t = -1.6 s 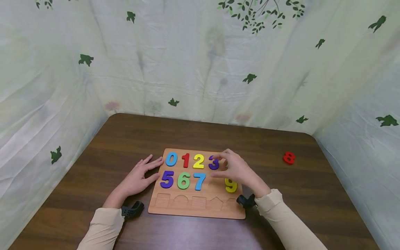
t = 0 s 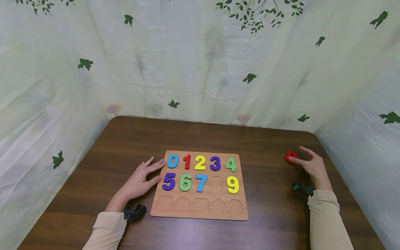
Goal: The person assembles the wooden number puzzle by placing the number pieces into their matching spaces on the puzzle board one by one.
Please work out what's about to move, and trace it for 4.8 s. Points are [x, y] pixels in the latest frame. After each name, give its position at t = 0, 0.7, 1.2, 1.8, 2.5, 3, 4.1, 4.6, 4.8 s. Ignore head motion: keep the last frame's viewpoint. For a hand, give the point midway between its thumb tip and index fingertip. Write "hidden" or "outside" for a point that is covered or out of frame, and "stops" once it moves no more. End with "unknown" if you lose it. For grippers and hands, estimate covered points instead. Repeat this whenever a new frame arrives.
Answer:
red number 8 piece: [291, 158] [291, 157] [291, 157] [289, 157] [281, 157] [266, 156] [231, 169] [220, 180] [218, 183]
right hand: [289, 151] [284, 155] [283, 156] [281, 156] [271, 156] [257, 156] [223, 171] [211, 181] [209, 183]

